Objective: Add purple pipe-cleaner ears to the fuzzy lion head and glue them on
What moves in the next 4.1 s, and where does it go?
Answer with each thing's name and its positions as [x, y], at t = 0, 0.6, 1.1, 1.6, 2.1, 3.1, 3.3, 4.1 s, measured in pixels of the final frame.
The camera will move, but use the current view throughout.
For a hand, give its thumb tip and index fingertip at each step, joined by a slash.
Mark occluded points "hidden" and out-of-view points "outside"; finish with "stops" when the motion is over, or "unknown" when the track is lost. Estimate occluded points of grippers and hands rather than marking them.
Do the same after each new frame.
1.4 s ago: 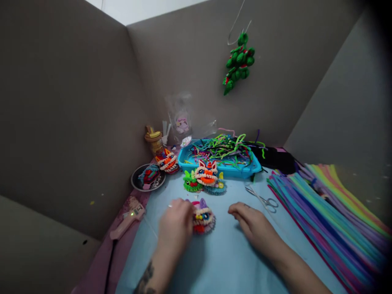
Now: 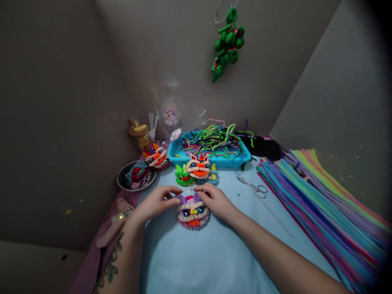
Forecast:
straight purple pipe cleaner: hidden hidden hidden hidden hidden hidden [342, 223] [201, 199]
left hand: [182, 198]/[184, 193] [185, 198]/[186, 201] [186, 205]/[188, 192] [183, 198]/[184, 189] [182, 194]/[182, 186] [166, 178]/[165, 178] [164, 178]/[163, 178] [193, 203]/[194, 199]
right hand: [199, 192]/[193, 191] [198, 195]/[198, 198] [199, 202]/[195, 190] [266, 196]/[269, 201] [296, 197]/[295, 199] [299, 195]/[306, 203] [319, 193]/[319, 198] [212, 204]/[212, 207]

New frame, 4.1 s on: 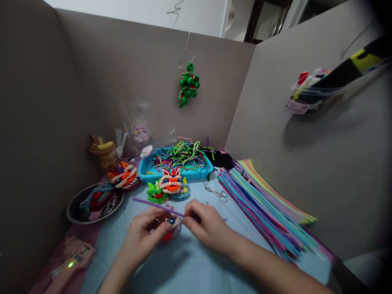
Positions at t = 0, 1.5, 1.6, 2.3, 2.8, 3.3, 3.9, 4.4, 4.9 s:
bent lavender pipe cleaner: hidden hidden hidden hidden [177, 140] [192, 122] [150, 210] [146, 205] [131, 197]
left hand: [169, 219]/[169, 215] [138, 198]/[138, 196] [137, 198]/[136, 196] [138, 199]/[137, 197] [140, 200]/[141, 199] [140, 199]/[140, 197] [159, 212]/[164, 214] [152, 204]/[153, 204] [168, 209]/[166, 203]

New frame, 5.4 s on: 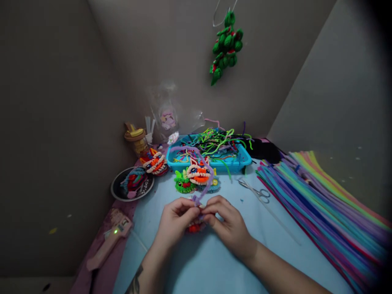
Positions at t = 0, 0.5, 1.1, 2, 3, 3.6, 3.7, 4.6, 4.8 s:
bent lavender pipe cleaner: [208, 167] [235, 183] [229, 173] [245, 188] [244, 192] [245, 206] [246, 206] [240, 198] [218, 183]
left hand: [202, 209]/[197, 211] [208, 211]/[207, 213] [209, 218]/[211, 215] [211, 214]/[214, 225] [217, 221]/[213, 233] [205, 213]/[206, 224] [205, 213]/[205, 223] [206, 224]/[207, 234] [208, 226]/[209, 236]
right hand: [205, 216]/[202, 217] [207, 209]/[206, 212] [210, 204]/[210, 209] [210, 203]/[206, 207] [212, 205]/[215, 214] [210, 206]/[209, 205] [211, 206]/[210, 207] [206, 219]/[209, 221] [207, 219]/[216, 223]

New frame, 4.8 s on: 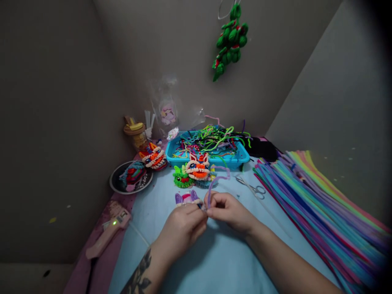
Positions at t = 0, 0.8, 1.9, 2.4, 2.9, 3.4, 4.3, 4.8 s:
bent lavender pipe cleaner: [216, 178] [190, 184] [177, 128] [196, 167] [222, 182] [227, 195] [209, 197] [167, 185]
left hand: [204, 218]/[206, 227] [204, 213]/[206, 221] [195, 157]/[197, 162] [195, 160]/[195, 165] [198, 156]/[201, 156] [202, 158]/[198, 169] [202, 151]/[194, 162] [202, 153]/[200, 160]
right hand: [204, 211]/[213, 215] [208, 208]/[203, 208] [200, 153]/[200, 158] [203, 152]/[199, 157] [205, 148]/[206, 156] [211, 147]/[203, 145] [208, 149]/[204, 152] [206, 148]/[207, 152]

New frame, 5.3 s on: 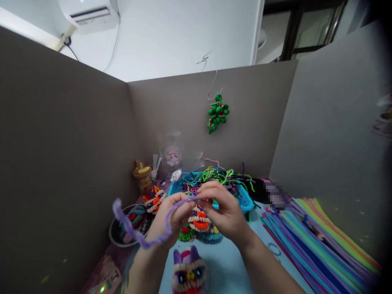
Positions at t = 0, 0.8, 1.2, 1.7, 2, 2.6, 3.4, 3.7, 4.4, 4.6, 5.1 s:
bent lavender pipe cleaner: [156, 241] [173, 197] [208, 213] [201, 228] [203, 230] [195, 240] [161, 213] [171, 192] [208, 213] [205, 233] [205, 243]
left hand: [196, 201]/[188, 208] [202, 202]/[193, 217] [207, 212]/[197, 221] [199, 202]/[199, 210] [199, 204]/[201, 211] [201, 203]/[193, 213] [199, 205]/[202, 209] [199, 206]/[204, 210] [209, 212]/[203, 221] [211, 212]/[205, 221] [198, 207]/[204, 210]
right hand: [201, 201]/[196, 201] [208, 202]/[197, 199] [206, 210]/[204, 213] [200, 204]/[202, 201] [199, 201]/[204, 204] [206, 206]/[199, 205] [203, 197]/[204, 202] [201, 197]/[205, 203] [207, 217]/[203, 211] [209, 213]/[207, 211] [199, 201]/[204, 206]

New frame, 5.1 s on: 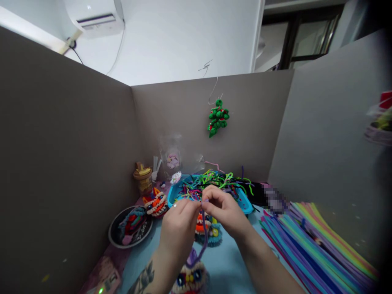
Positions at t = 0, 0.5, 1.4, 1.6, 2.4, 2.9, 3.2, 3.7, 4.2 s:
bent lavender pipe cleaner: [205, 243] [205, 240] [181, 239] [170, 222] [188, 188] [200, 200] [218, 225] [233, 239] [224, 239]
left hand: [198, 208]/[205, 211] [198, 202]/[200, 209] [205, 206]/[198, 215] [204, 204]/[200, 212] [199, 209]/[203, 216] [207, 217]/[199, 222] [209, 211]/[203, 220] [202, 208]/[205, 216] [201, 203]/[204, 201]
right hand: [200, 202]/[205, 207] [201, 199]/[206, 205] [209, 208]/[204, 207] [208, 208]/[206, 207] [205, 203]/[206, 208] [208, 220]/[202, 215] [209, 216]/[209, 214] [202, 207]/[208, 211] [206, 196]/[210, 207]

